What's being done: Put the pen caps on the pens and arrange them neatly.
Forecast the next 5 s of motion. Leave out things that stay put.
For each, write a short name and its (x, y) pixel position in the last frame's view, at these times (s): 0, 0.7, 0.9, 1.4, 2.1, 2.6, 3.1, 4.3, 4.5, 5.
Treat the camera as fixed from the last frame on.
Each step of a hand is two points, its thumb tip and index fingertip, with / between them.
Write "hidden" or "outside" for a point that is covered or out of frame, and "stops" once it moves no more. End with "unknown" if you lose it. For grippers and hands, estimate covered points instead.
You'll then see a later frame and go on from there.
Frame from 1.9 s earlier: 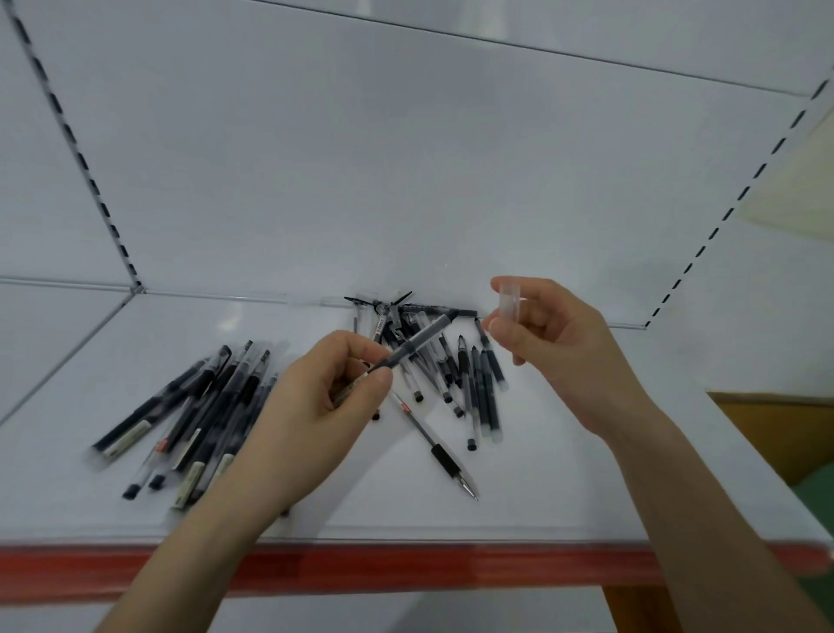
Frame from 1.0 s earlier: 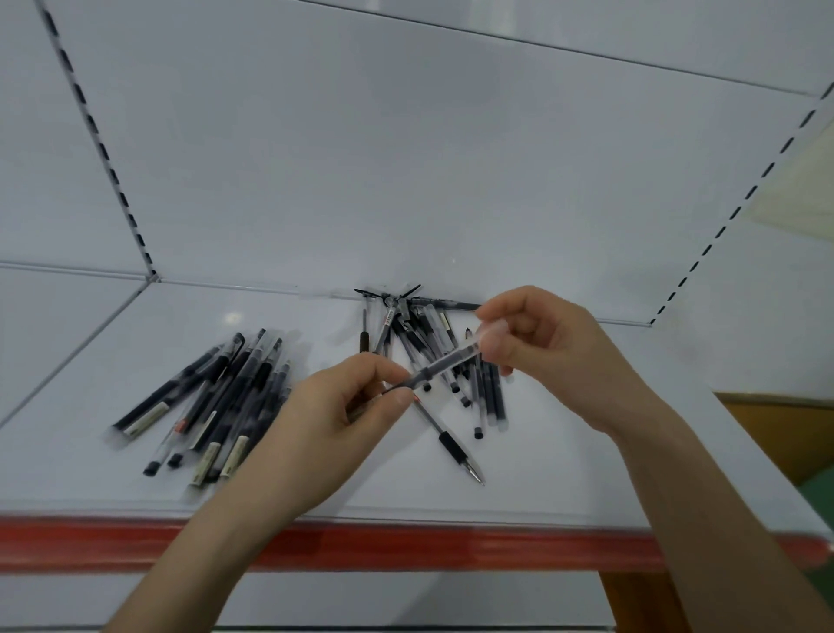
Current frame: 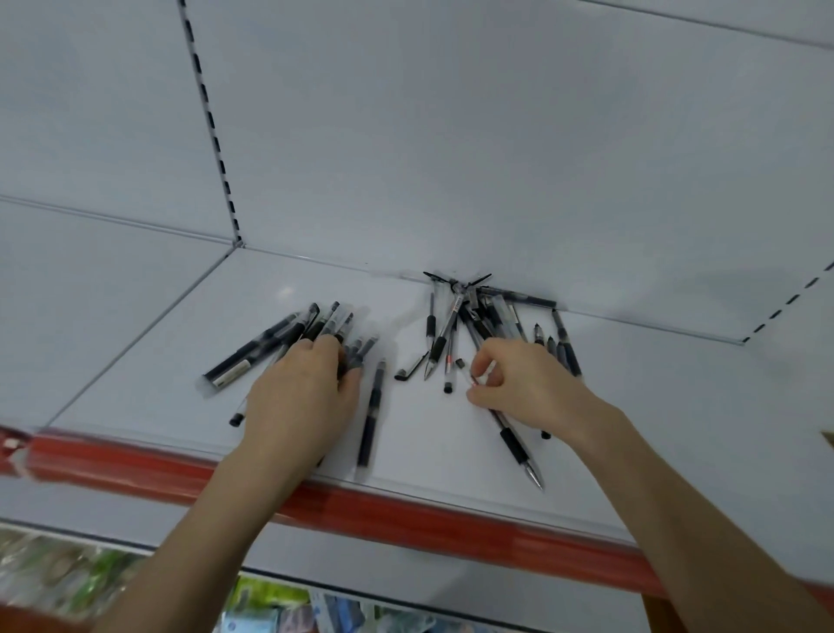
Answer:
black-grip gel pen: (500, 423) (555, 316) (564, 324) (525, 357) (477, 377) (382, 376) (358, 402) stops
clear pen cap with black clip: (410, 368) (424, 358) (435, 349) (432, 347) (418, 328) (357, 308) hidden (377, 331) (377, 331) hidden
black-grip gel pen: (447, 330) (447, 330) (482, 337) (486, 328) (486, 328) (460, 337) (515, 323) (570, 383) (571, 363) (533, 373)
clear pen cap with black clip: hidden hidden hidden hidden hidden hidden hidden (448, 288) (457, 270) (476, 267)
left hand: (355, 351)/(338, 347) (433, 348)/(409, 346) (435, 342)/(425, 339) (429, 350)/(426, 340) (431, 323)/(440, 311) (367, 295)/(368, 285) (381, 295)/(366, 282) (448, 290)/(439, 290) (472, 248)/(473, 244) (477, 231)/(474, 233)
right hand: (467, 384)/(469, 371) (548, 337)/(545, 352) (564, 347)/(556, 335) (541, 366)/(507, 350) (476, 388)/(469, 393) (460, 327)/(445, 323) (502, 316)/(494, 303) (550, 357)/(546, 355) (553, 339)/(548, 345) (503, 332)/(489, 339)

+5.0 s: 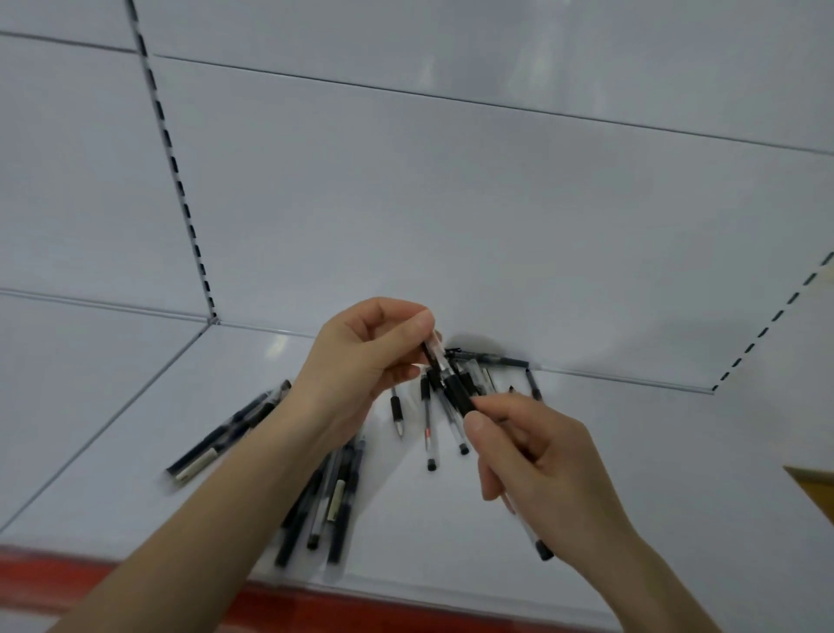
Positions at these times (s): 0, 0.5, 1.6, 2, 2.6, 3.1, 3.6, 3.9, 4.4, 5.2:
black-grip gel pen: (493, 459) (474, 456) hidden hidden hidden hidden hidden hidden hidden hidden
black-grip gel pen: (427, 419) (427, 419) (380, 402) (354, 416) (372, 406) (404, 411) (398, 405) (357, 405) (327, 436) hidden
clear pen cap with black clip: hidden hidden hidden (438, 346) (436, 309) (448, 327) (435, 340) (392, 355) (342, 396) hidden
black-grip gel pen: (450, 415) (450, 415) (450, 415) (450, 415) (450, 415) (450, 415) (450, 415) (450, 415) (438, 404) (347, 401)
left hand: (432, 317)/(431, 316) (441, 343)/(445, 327) (386, 376)/(390, 392) (363, 384)/(367, 399) (383, 387)/(394, 402) (419, 395)/(436, 405) (415, 383)/(430, 412) (370, 388)/(360, 414) (343, 408)/(326, 394) (349, 414)/(358, 398)
right hand: (463, 416)/(448, 425) (449, 410)/(439, 430) (409, 420)/(411, 429) (446, 344)/(439, 343) (429, 299)/(435, 286) (450, 315)/(449, 299) (434, 331)/(434, 321) (437, 345)/(433, 337) (435, 395)/(446, 395) (412, 363)/(423, 366)

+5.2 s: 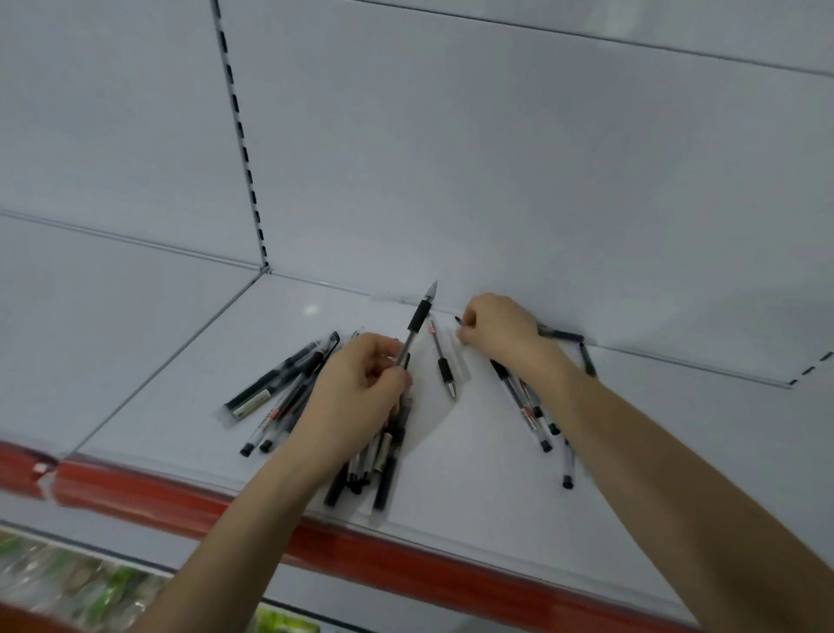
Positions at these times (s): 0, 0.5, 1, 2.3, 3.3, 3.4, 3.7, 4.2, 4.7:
black-grip gel pen: (403, 355) (427, 357) (441, 366) (368, 375) hidden hidden hidden hidden hidden
clear pen cap with black clip: (463, 322) (512, 294) (504, 324) (390, 342) hidden hidden hidden hidden hidden
black-grip gel pen: (440, 355) (440, 355) (440, 355) (446, 356) (391, 360) (386, 359) (386, 362) (388, 359) (421, 372)
clear pen cap with black clip: hidden hidden hidden hidden hidden hidden (494, 318) (493, 301) (497, 325)
left hand: (400, 370)/(410, 354) (429, 355)/(444, 358) (437, 364)/(455, 367) (378, 381)/(379, 364) (387, 358)/(393, 348) (382, 357)/(388, 348) (381, 362)/(388, 357) (392, 360)/(405, 362) (429, 372)/(439, 378)
right hand: (460, 327)/(470, 332) (526, 281)/(503, 283) (503, 318)/(494, 317) (473, 382)/(484, 395) (495, 338)/(490, 333) (489, 339)/(490, 335) (490, 320)/(498, 324) (487, 313)/(486, 310) (517, 319)/(503, 316)

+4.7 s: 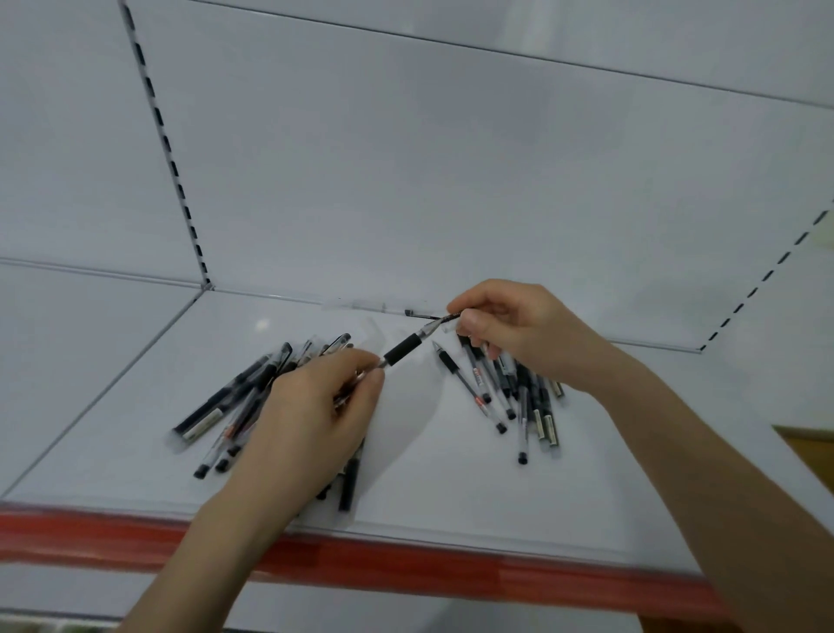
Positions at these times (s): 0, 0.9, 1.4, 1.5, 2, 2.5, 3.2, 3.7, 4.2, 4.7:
black-grip gel pen: (373, 371) (381, 384) (325, 377) (321, 383) hidden hidden hidden hidden hidden hidden
clear pen cap with black clip: (443, 320) (427, 341) (361, 343) (354, 350) hidden hidden hidden hidden hidden hidden
black-grip gel pen: (470, 388) (470, 388) (470, 388) (469, 388) (519, 390) (545, 405) (534, 370) (526, 388) (511, 422) (437, 454)
clear pen cap with black clip: (420, 313) (420, 313) (420, 313) (420, 313) (428, 316) (436, 317) (450, 309) (449, 323) (455, 362) (393, 388)
left hand: (382, 370)/(392, 376) (389, 384)/(395, 384) (309, 386)/(316, 376) (301, 394)/(310, 374) (416, 308)/(413, 306) (418, 310)/(419, 308) (450, 318)/(457, 312) (470, 324)/(470, 305) (454, 337)/(471, 344) (399, 363)/(403, 388)
right hand: (461, 313)/(447, 311) (441, 326)/(425, 326) (455, 378)/(471, 370) (460, 381)/(474, 370) (510, 372)/(504, 369) (535, 386)/(527, 380) (520, 368)/(524, 381) (510, 382)/(505, 392) (498, 407)/(496, 431) (488, 389)/(490, 409)

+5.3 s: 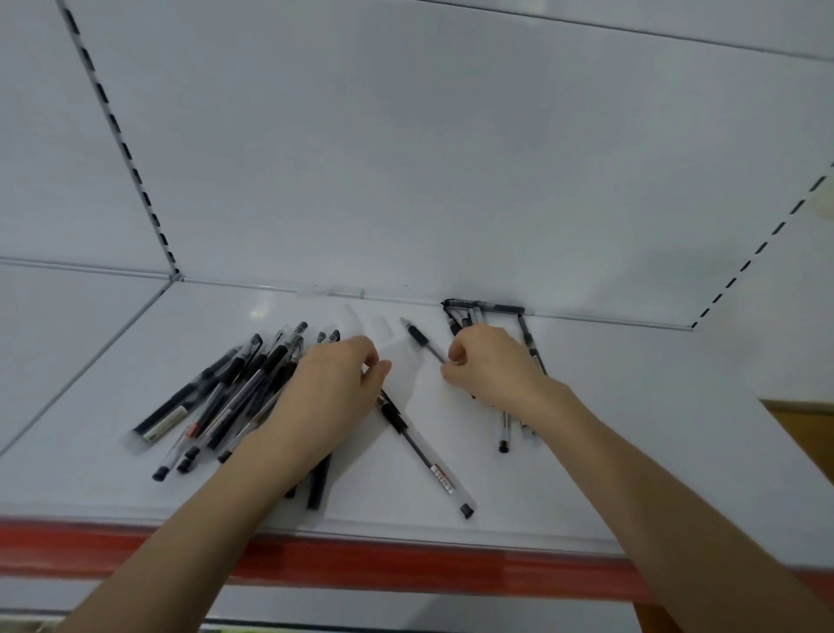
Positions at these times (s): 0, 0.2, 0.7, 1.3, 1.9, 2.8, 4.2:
black-grip gel pen: (439, 356) (511, 338) (586, 378) (534, 329) (506, 353) (411, 422) (376, 467)
clear pen cap with black clip: hidden hidden (463, 297) (432, 281) (430, 299) (369, 353) (361, 393)
black-grip gel pen: hidden (428, 368) (428, 368) (428, 368) (428, 368) (428, 368) (580, 415)
clear pen cap with black clip: hidden hidden hidden hidden hidden (468, 329) (462, 348)
left hand: (386, 350)/(374, 358) (408, 330)/(415, 341) (457, 308)/(471, 305) (420, 286)/(436, 288) (406, 285)/(435, 282) (369, 328)/(380, 346) (483, 339)/(465, 336)
right hand: (451, 362)/(464, 374) (510, 346)/(509, 353) (580, 388)/(581, 363) (525, 329)/(523, 343) (498, 352)/(487, 355) (449, 390)/(445, 421) (575, 412)/(573, 413)

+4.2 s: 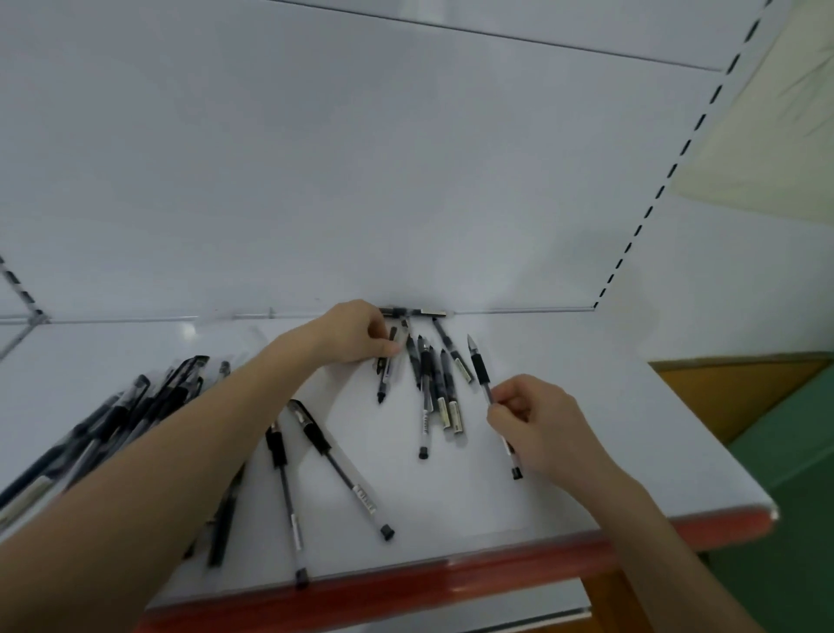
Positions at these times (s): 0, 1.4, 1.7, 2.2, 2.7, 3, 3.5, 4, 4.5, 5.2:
black-grip gel pen: (495, 409) (372, 408) (355, 432) (280, 468) (266, 487) stops
clear pen cap with black clip: (382, 356) (305, 344) (296, 364) (222, 403) (205, 435) stops
grey rollerball pen: (388, 365) (388, 365) (388, 365) (351, 393) (391, 328) (420, 342) (446, 384) (393, 414) (398, 431) (389, 438)
frosted clear pen cap: hidden hidden hidden hidden hidden hidden (334, 329) (289, 333) (286, 328) (276, 339)
left hand: (401, 345)/(384, 344) (324, 294)/(325, 299) (315, 326)/(320, 324) (242, 353)/(248, 367) (243, 350)/(241, 362) (332, 355)/(309, 347) (333, 314)/(349, 297) (276, 319)/(293, 311) (261, 310)/(273, 296) (255, 322)/(273, 313)
right hand: (491, 406)/(488, 407) (368, 402)/(360, 418) (353, 420)/(354, 451) (357, 377)/(346, 377) (364, 327)/(353, 322) (412, 324)/(404, 332) (426, 350)/(415, 373) (363, 385)/(350, 408) (365, 399)/(357, 431) (356, 404)/(345, 438)

